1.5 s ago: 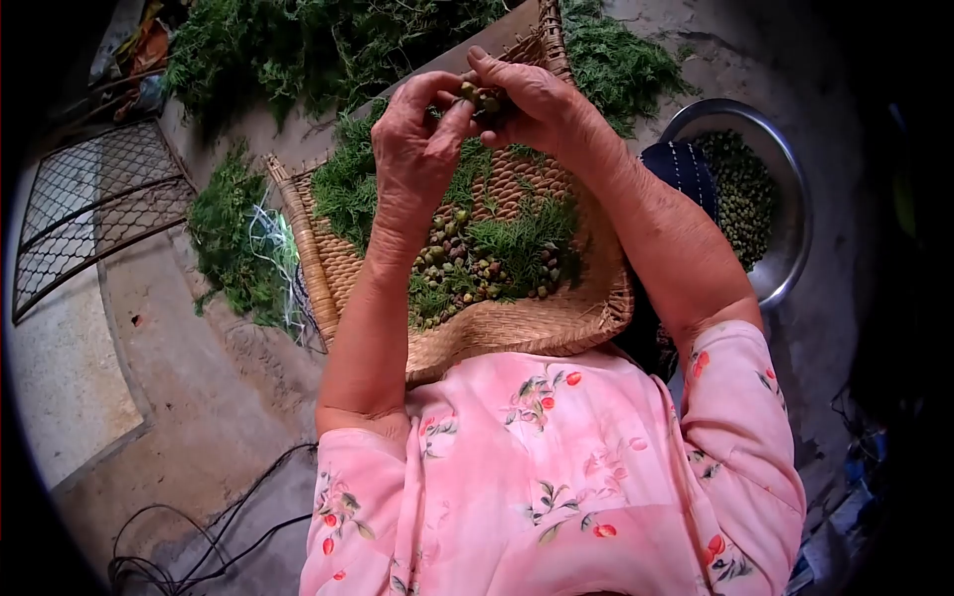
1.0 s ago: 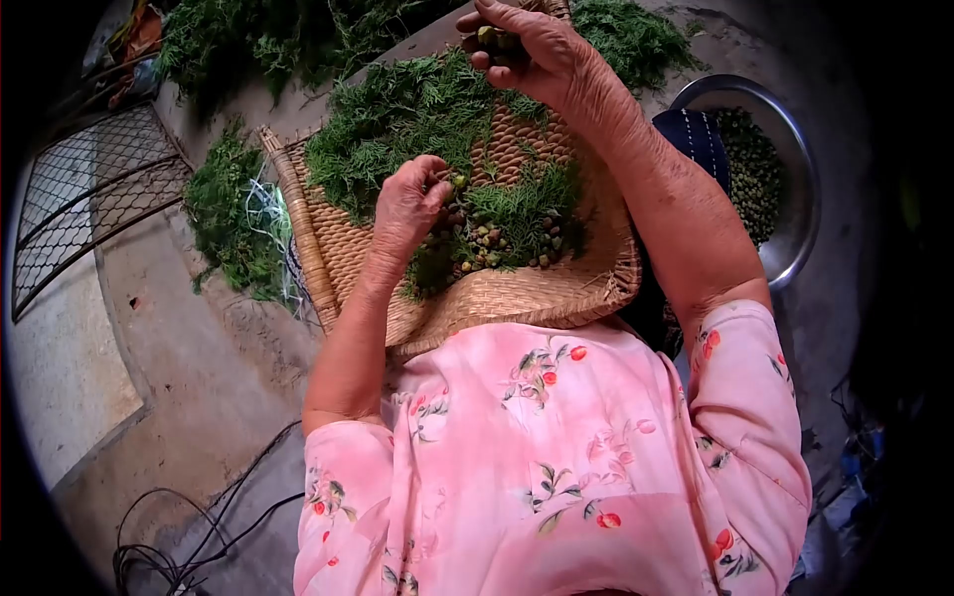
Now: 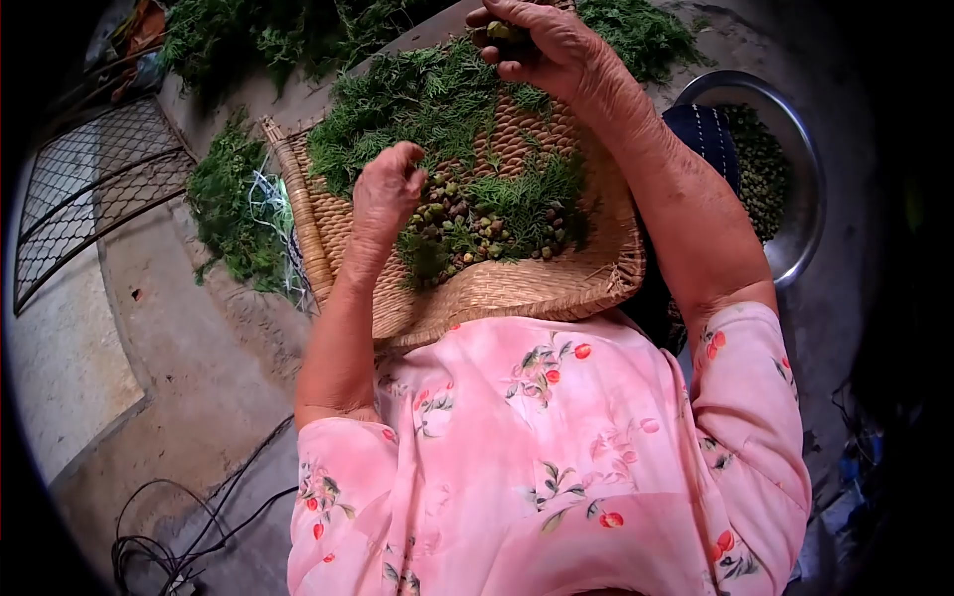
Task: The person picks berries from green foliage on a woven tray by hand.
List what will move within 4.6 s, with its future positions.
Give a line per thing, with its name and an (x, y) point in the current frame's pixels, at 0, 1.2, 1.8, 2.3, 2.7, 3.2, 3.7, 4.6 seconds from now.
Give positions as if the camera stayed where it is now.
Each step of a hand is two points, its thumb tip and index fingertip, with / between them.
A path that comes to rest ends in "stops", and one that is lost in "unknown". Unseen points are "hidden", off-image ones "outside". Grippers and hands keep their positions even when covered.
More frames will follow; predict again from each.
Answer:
handful of green berries: (507, 39) (508, 38) (514, 37) (505, 31) (492, 49) (487, 57) (499, 51) (505, 41)
left hand: (421, 167)/(415, 149) (444, 182)/(443, 169) (508, 36)/(504, 4) (444, 184)/(440, 167) (434, 72)/(437, 67) (425, 40)/(431, 31) (363, 70)/(357, 60) (403, 165)/(405, 160)
right hand: outside/(477, 19) outside/(474, 22) outside/(480, 22) outside/(476, 14) outside/(459, 44) (464, 11)/(459, 49) (471, 10)/(460, 45) outside/(474, 28)

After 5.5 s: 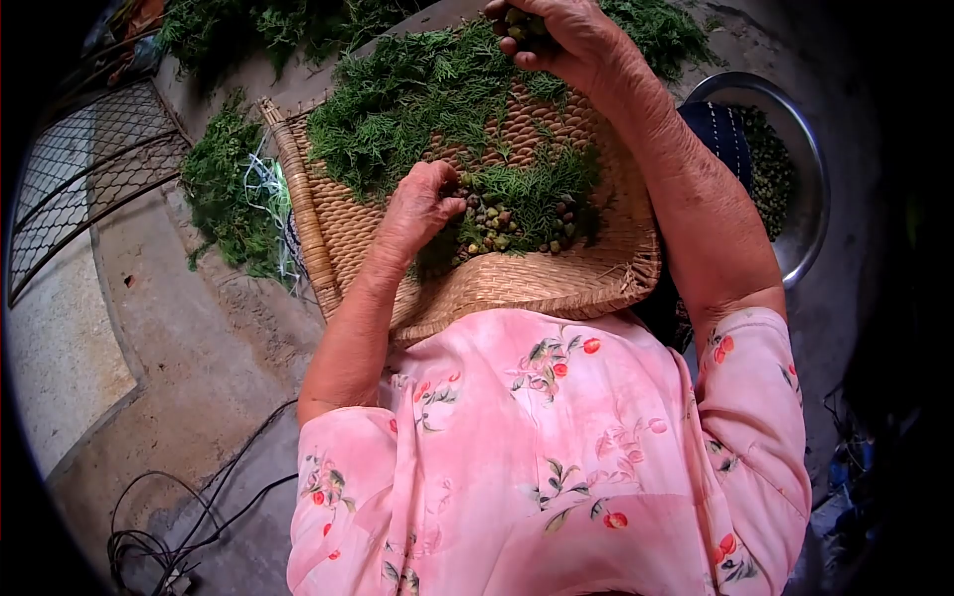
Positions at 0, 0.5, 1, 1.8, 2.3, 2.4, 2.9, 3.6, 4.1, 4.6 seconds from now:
left hand: (455, 205)/(452, 174) (450, 203)/(453, 177) (446, 196)/(451, 175) (501, 49)/(490, 14) (456, 44)/(454, 18) (447, 93)/(447, 69) (463, 173)/(463, 160) (512, 203)/(518, 178) (530, 203)/(543, 187) (543, 195)/(560, 181)
right hand: outside/(498, 10) outside/(498, 13) outside/(498, 12) outside/(484, 24) outside/(486, 11) outside/(487, 6) stops

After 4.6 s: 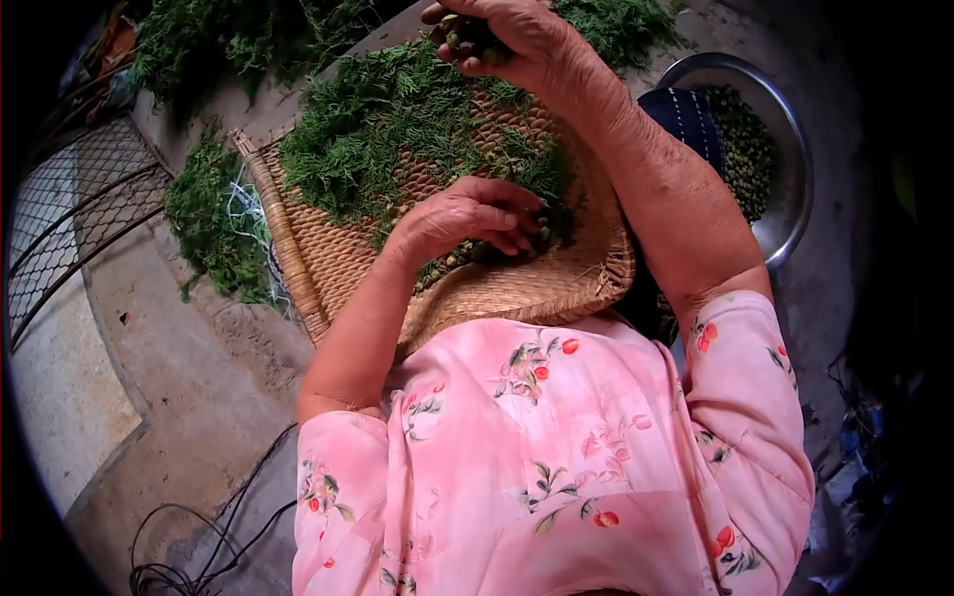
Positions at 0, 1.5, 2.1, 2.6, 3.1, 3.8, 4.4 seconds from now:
handful of green berries: (470, 39) (471, 38) (474, 32) (473, 35) (474, 35) (477, 30) (484, 6)
small bunch of green berries: hidden hidden (409, 143) (424, 148) (441, 154) (418, 121) (475, 54)
left hand: (512, 203)/(529, 186) (461, 145)/(451, 132) (397, 130)/(400, 118) (482, 139)/(473, 130) (444, 128)/(446, 124) (402, 100)/(412, 99) (419, 19)/(459, 2)
right hand: outside/(435, 15) outside/(438, 12) outside/(441, 10) outside/(442, 10) outside/(440, 11) outside/(440, 10) outside

